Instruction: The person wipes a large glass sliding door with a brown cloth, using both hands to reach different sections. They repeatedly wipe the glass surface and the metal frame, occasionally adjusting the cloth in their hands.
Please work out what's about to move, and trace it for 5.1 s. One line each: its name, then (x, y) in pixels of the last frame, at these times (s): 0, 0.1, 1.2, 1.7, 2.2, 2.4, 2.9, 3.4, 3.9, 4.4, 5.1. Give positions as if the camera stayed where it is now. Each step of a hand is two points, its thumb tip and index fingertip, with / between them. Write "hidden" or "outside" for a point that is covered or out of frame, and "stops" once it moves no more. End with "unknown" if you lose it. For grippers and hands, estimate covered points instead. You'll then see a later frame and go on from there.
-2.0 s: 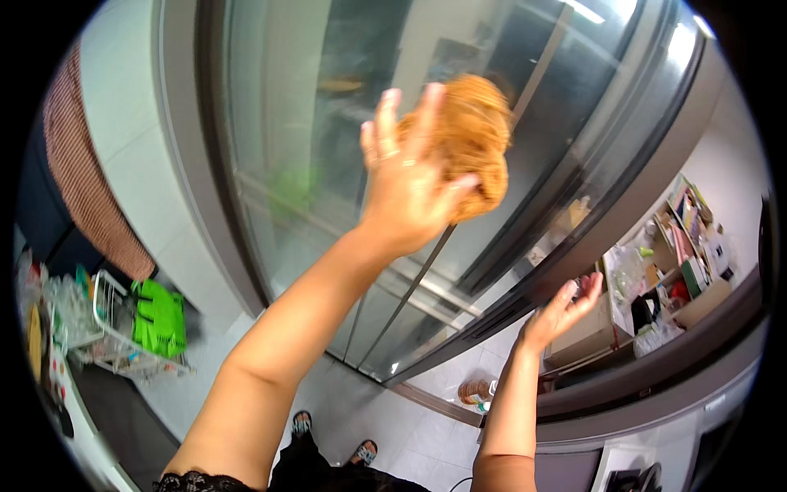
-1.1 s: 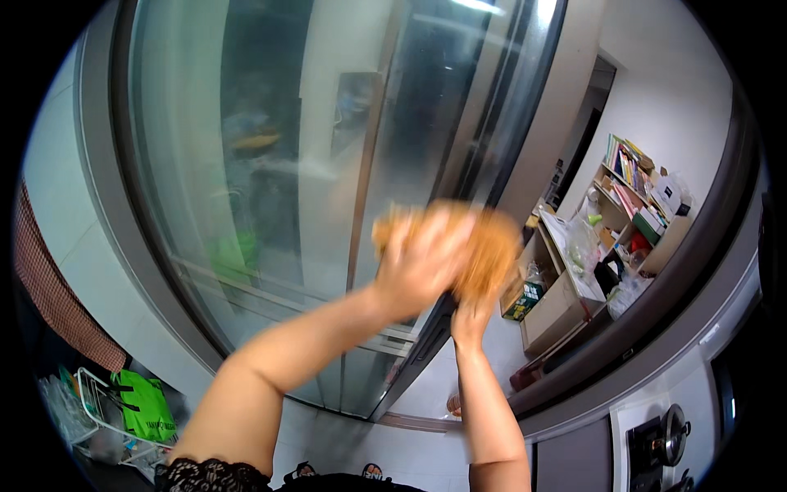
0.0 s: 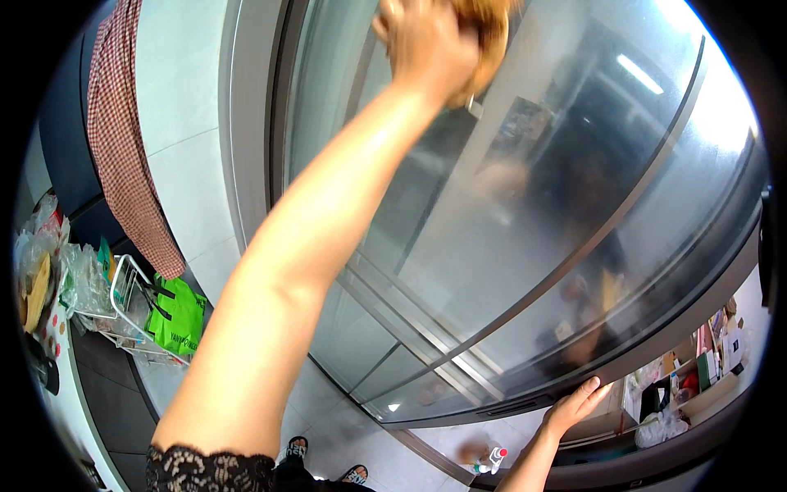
brown cleaning cloth: (473, 39) (477, 36) (475, 320) (517, 382) (532, 65) (434, 320) (374, 15) (435, 214) (328, 274) (323, 35) outside
left hand: (469, 44)/(459, 14) (471, 8)/outside (482, 328)/(478, 299) (508, 388)/(521, 383) (537, 78)/(536, 42) (430, 322)/(443, 324) (380, 23)/(369, 9) (434, 228)/(437, 209) (342, 273)/(329, 254) (326, 42)/(315, 23) outside
right hand: (599, 379)/(611, 368) (598, 381)/(610, 369) (593, 379)/(610, 367) (591, 379)/(609, 363) (602, 391)/(613, 382) (607, 390)/(616, 382) (610, 393)/(618, 390) (614, 395)/(621, 388) (610, 397)/(627, 394) (607, 401)/(615, 400) (593, 407)/(599, 407)

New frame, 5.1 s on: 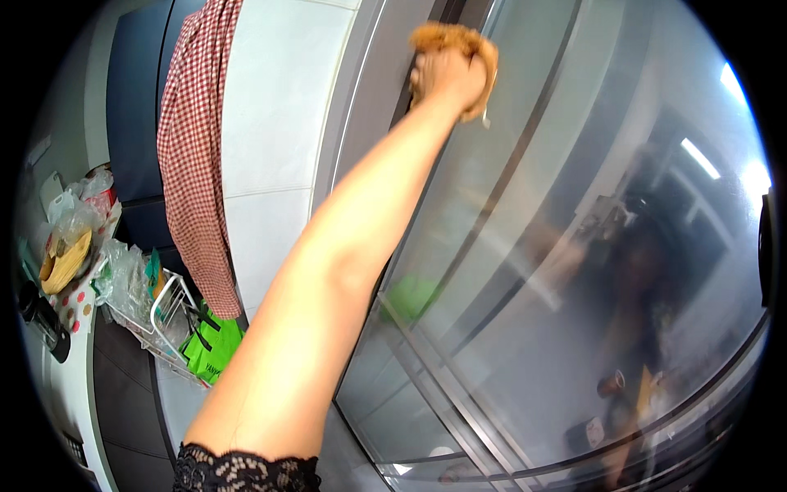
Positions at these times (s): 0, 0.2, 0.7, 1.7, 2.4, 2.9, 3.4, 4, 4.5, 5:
brown cleaning cloth: (457, 64) (446, 90) (427, 166) (669, 74) (517, 3) hidden hidden hidden outside (700, 424)
left hand: (478, 60)/(461, 69) (456, 94)/(443, 93) (459, 162)/(449, 153) (700, 94)/(655, 72) outside unknown
right hand: outside outside outside outside/(633, 482) unknown

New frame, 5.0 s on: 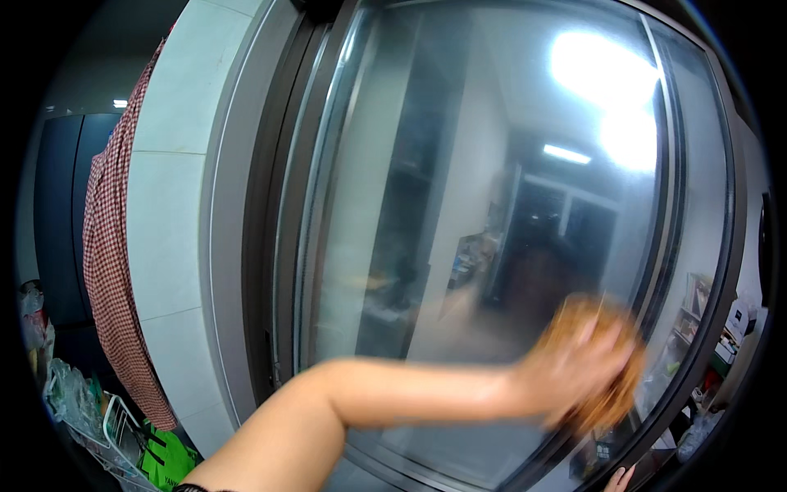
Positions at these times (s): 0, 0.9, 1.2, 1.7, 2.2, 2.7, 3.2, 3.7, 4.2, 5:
brown cleaning cloth: (595, 362) outside outside outside outside (700, 229) (689, 215) (710, 144) (582, 438) (625, 348)
left hand: (589, 387)/(619, 351) outside (554, 7)/outside outside (656, 14)/(623, 3) (704, 262)/(713, 225) (703, 242)/(700, 193) (720, 157)/(713, 102) (598, 445)/(606, 418) (632, 357)/(637, 328)
right hand: (623, 458)/(629, 454) (586, 479)/(603, 464) (603, 449)/(610, 448) (590, 455)/(604, 455) (574, 456)/(585, 436) (607, 458)/(589, 438) (594, 455)/(580, 441) (573, 462)/(563, 445) (576, 458)/(570, 438) (670, 363)/(697, 327)

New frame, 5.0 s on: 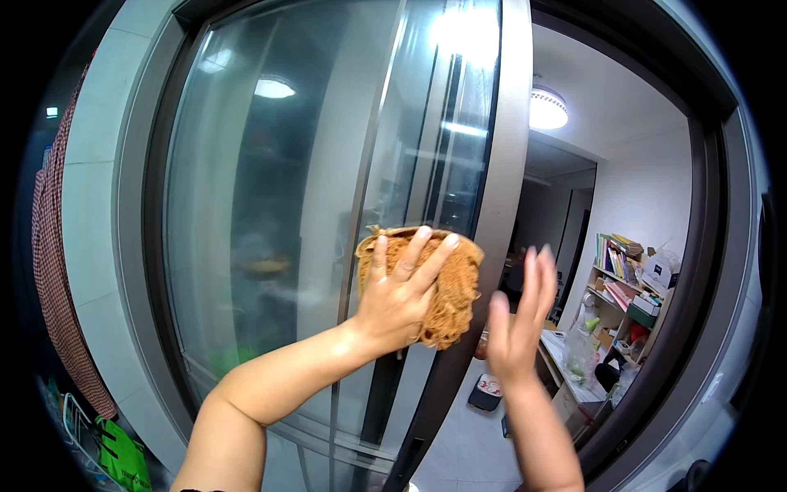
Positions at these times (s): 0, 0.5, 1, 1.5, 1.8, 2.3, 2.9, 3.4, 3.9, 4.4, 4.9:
brown cleaning cloth: (423, 283) (414, 113) (376, 189) (395, 360) (424, 256) (451, 378) (483, 167) (404, 364) (448, 12) outside outside
left hand: (435, 292)/(435, 263) (442, 133)/(427, 120) (371, 202)/(362, 173) (399, 365)/(401, 352) (435, 265)/(434, 236) (465, 392)/(461, 389) (479, 188)/(480, 159) (417, 400)/(422, 330) (333, 342)/(326, 294) (311, 332)/(305, 281) (212, 169)/(205, 130)
right hand: (488, 299)/(517, 258) (486, 185)/(498, 144) (471, 218)/(457, 177) (467, 295)/(481, 251) (512, 260)/(517, 220) (539, 311)/(541, 293) (512, 324)/(532, 275) (394, 405)/(384, 376) (447, 33)/(450, 12) (435, 10)/(444, 4) (407, 10)/(429, 2)

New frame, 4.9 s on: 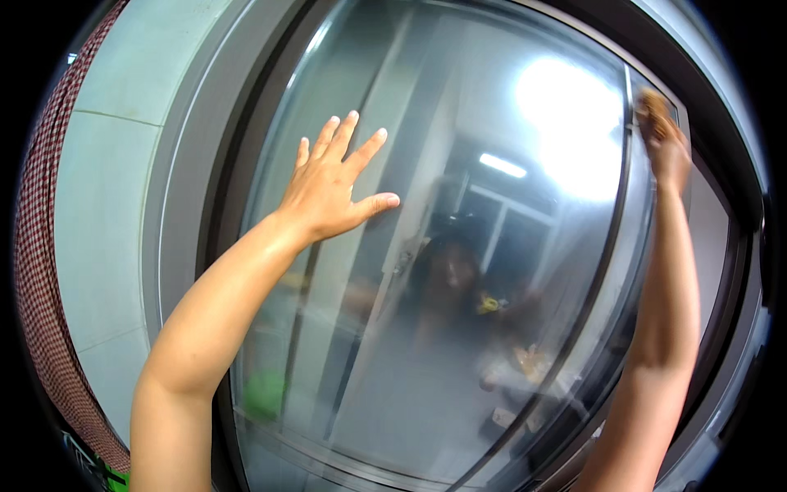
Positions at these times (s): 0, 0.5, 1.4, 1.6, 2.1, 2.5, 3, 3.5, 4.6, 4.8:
brown cleaning cloth: (654, 116) (465, 14) (382, 105) (398, 368) (380, 233) (295, 257) (357, 454) (410, 381) (572, 377) (636, 335)
left hand: (397, 203)/(384, 133) (379, 110)/(364, 61) (337, 231)/(333, 170) (326, 357)/(331, 299) (339, 385)/(339, 343) (302, 439)/(309, 408) (275, 452)/(282, 415) (327, 451)/(338, 416) (373, 467)/(401, 443) (430, 470)/(461, 447)
right hand: (642, 121)/(652, 120) (491, 27)/(496, 14) (379, 158)/(362, 145) (428, 382)/(402, 373) (387, 296)/(377, 278) (318, 300)/(307, 283) (373, 473)/(362, 462) (409, 414)/(403, 393) (574, 407)/(566, 401) (613, 375)/(616, 355)

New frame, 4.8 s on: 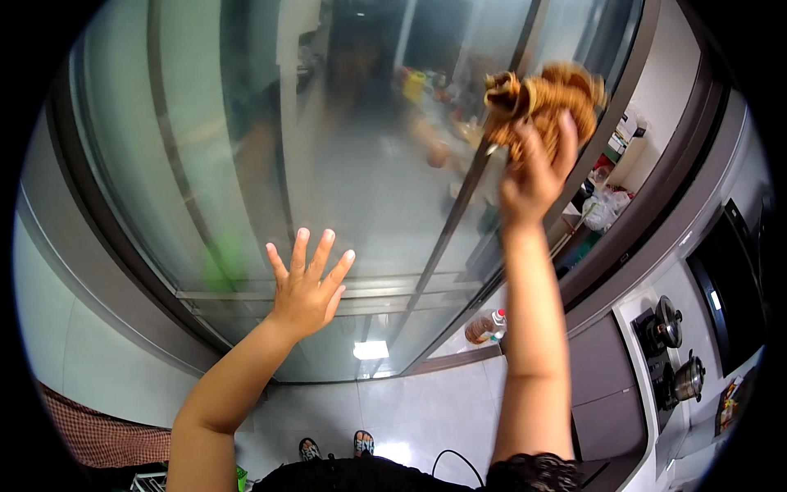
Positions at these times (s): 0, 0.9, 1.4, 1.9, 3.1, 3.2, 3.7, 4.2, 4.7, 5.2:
brown cleaning cloth: (544, 111) (476, 300) (535, 195) (455, 318) (409, 335) (409, 325) (335, 342) (252, 303) (239, 314) (255, 332)
left hand: (337, 287)/(351, 256) (334, 286)/(357, 259) (328, 289)/(350, 264) (290, 317)/(311, 303) (341, 357)/(339, 327) (337, 361)/(335, 331) (324, 377)/(319, 352) (311, 376)/(294, 360) (307, 373)/(286, 365) (311, 367)/(288, 360)
right hand: (520, 159)/(514, 133) (457, 301)/(467, 289) (515, 216)/(530, 196) (456, 307)/(466, 303) (417, 341)/(406, 338) (421, 332)/(407, 330) (347, 350)/(335, 347) (266, 323)/(248, 322) (258, 314)/(243, 318) (273, 336)/(259, 339)

